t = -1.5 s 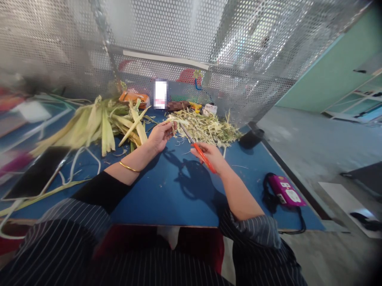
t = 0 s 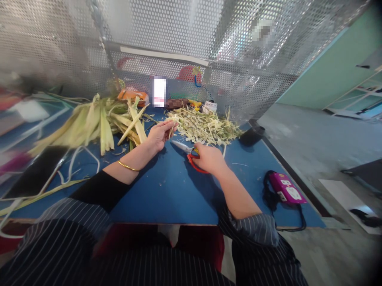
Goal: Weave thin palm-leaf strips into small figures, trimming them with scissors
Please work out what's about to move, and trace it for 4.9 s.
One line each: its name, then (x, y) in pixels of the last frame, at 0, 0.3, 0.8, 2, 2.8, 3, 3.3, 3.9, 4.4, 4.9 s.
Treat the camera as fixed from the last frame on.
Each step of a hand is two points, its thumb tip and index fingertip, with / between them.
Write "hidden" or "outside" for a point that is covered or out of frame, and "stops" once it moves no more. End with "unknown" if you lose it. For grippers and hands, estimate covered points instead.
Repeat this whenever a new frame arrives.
small woven leaf figure: (174, 128) (183, 133) (195, 144) (197, 143) (198, 144) (198, 144) (198, 143) (196, 138) (198, 139) (192, 139)
left hand: (175, 124)/(174, 123) (184, 130)/(183, 130) (195, 143)/(195, 147) (195, 141)/(193, 149) (196, 144)/(199, 142) (195, 144)/(198, 144) (195, 143)/(196, 144) (195, 137)/(195, 143) (196, 141)/(196, 143) (192, 136)/(192, 138)
right hand: (192, 157)/(195, 149) (197, 144)/(197, 143) (195, 144)/(198, 143) (200, 140)/(201, 143) (201, 140)/(202, 142) (200, 140)/(201, 143) (200, 140)/(201, 142) (203, 141)/(200, 133) (199, 141)/(201, 141) (197, 152)/(198, 148)

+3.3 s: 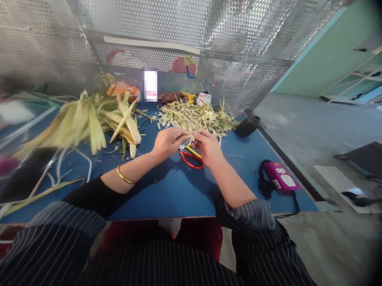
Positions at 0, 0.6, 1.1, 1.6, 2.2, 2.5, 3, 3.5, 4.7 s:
red and yellow scissors: (189, 154) (189, 154) (189, 154) (189, 154) (192, 135) (187, 137) (186, 139) (186, 139) (186, 136)
small woven leaf figure: (192, 137) (188, 131) (191, 132) (185, 133) (167, 114) (164, 113) (163, 111) (165, 113) (164, 110)
left hand: (188, 137)/(189, 138) (187, 130)/(188, 137) (189, 134)/(190, 136) (185, 130)/(185, 132) (168, 114)/(166, 115) stops
right hand: (193, 133)/(194, 135) (195, 133)/(192, 126) (192, 134)/(194, 134) (192, 146)/(192, 142) (195, 143)/(193, 131) (182, 146)/(186, 131) (181, 147)/(185, 135) (180, 144)/(183, 138) (184, 143)/(189, 130)

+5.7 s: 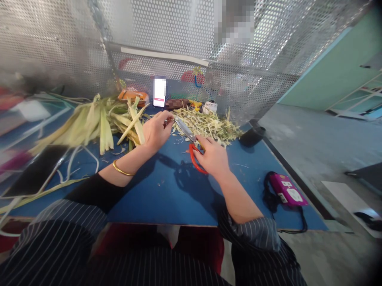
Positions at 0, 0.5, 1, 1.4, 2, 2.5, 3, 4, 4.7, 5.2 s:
red and yellow scissors: (193, 144) (199, 139) (188, 159) (190, 162) stops
small woven leaf figure: (174, 118) (173, 118) (181, 127) (197, 144) (192, 159) (163, 121) hidden hidden hidden hidden
slender pale leaf: hidden hidden hidden hidden hidden (137, 151) (132, 143) (163, 150) (164, 145) (167, 145)
left hand: (172, 123)/(175, 121) (174, 121)/(173, 119) (179, 126)/(179, 126) (194, 142)/(194, 142) (191, 164)/(191, 165) (159, 125)/(161, 126) (137, 128)/(136, 131) (170, 151)/(166, 150) (167, 142)/(163, 143) (169, 145)/(167, 145)
right hand: (190, 149)/(195, 137) (197, 143)/(202, 134) (188, 158)/(190, 153) (200, 140)/(199, 143) (197, 153)/(200, 157) (207, 136)/(205, 137) (202, 141)/(202, 137) (167, 145)/(169, 146) stops

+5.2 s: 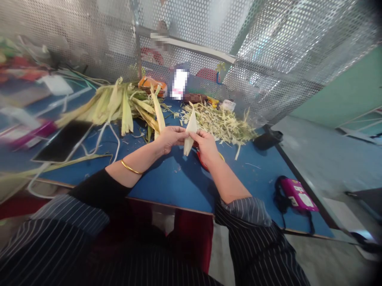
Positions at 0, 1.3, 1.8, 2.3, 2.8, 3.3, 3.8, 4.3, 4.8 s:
red and yellow scissors: (201, 158) (201, 158) (201, 158) (201, 158) (201, 158) (201, 158) (201, 158) (200, 149) (205, 138)
slender pale leaf: (190, 133) (224, 121) (223, 116) (193, 130) (182, 122) (193, 134) (188, 131) (174, 129) (167, 125)
thin pale leaf strip: hidden (180, 137) (183, 127) (191, 136) (183, 130) (186, 132) (190, 135) (180, 126) (173, 120)
left hand: (190, 134)/(189, 134) (183, 131)/(182, 131) (187, 133)/(188, 132) (195, 137)/(194, 139) (186, 125)/(184, 128) (193, 128)/(190, 129) (188, 132)/(186, 139) (182, 125)/(182, 128) (175, 118)/(178, 121)
right hand: (190, 133)/(192, 136) (229, 120)/(218, 126) (221, 121)/(216, 125) (195, 132)/(194, 134) (193, 131)/(190, 135) (195, 135)/(195, 142) (200, 142)/(200, 142) (204, 153)/(202, 144) (198, 139)/(198, 134)

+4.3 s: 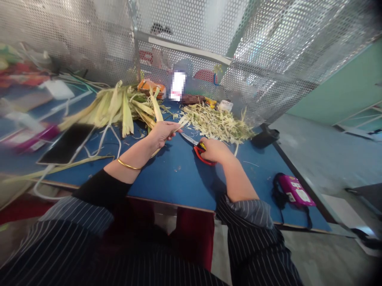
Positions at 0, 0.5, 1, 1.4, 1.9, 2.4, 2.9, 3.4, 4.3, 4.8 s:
red and yellow scissors: (199, 149) (203, 138) (200, 140) (203, 139) (197, 153) stops
slender pale leaf: (173, 130) (166, 126) (170, 131) (171, 132) (187, 130) (193, 127) (191, 127) (181, 133) (181, 137) (179, 149)
thin pale leaf strip: (180, 126) (172, 121) hidden hidden hidden hidden hidden hidden (177, 135) (174, 151)
broad green-edged husk: hidden hidden hidden hidden hidden hidden hidden (118, 105) (165, 104) (194, 130)
left hand: (181, 126)/(182, 129) (174, 119)/(177, 121) (180, 125)/(181, 128) (179, 125)/(181, 129) (188, 134)/(192, 126) (178, 122)/(181, 116) (120, 104)/(118, 105) (118, 105)/(121, 104) (162, 103)/(159, 107) (190, 126)/(185, 129)
right hand: (203, 153)/(201, 144) (197, 138)/(197, 134) (193, 141)/(192, 140) (194, 139)/(197, 137) (200, 138)/(198, 133) (210, 133)/(207, 137) (202, 137)/(199, 142) (194, 142)/(193, 150) (191, 147)/(190, 153) (196, 132)/(195, 130)

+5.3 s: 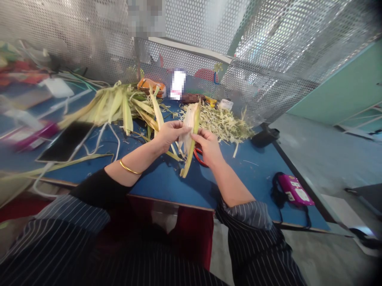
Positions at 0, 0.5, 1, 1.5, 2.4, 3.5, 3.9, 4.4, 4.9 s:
broad green-edged husk: (191, 137) (193, 137) (194, 135) (192, 141) (237, 127) (229, 147) stops
broad cream pointed husk: (158, 110) (158, 110) (158, 110) (158, 110) (158, 110) (167, 111) (190, 122) (195, 125) (172, 109)
narrow yellow-green leaf strip: (173, 156) (173, 156) (173, 156) (173, 156) (178, 173) hidden hidden hidden hidden
left hand: (192, 128)/(188, 130) (191, 127)/(186, 131) (189, 127)/(184, 131) (190, 128)/(187, 132) (178, 176)/(181, 172) (171, 119)/(168, 121) (188, 129)/(186, 131) (189, 134)/(189, 135) (182, 121)/(182, 124)
right hand: (193, 134)/(192, 134) (199, 132)/(195, 132) (202, 131)/(200, 130) (194, 134)/(194, 132) (239, 129)/(241, 126) (204, 131)/(203, 128) (194, 133)/(195, 135) (204, 129)/(202, 127) (181, 146)/(180, 134)

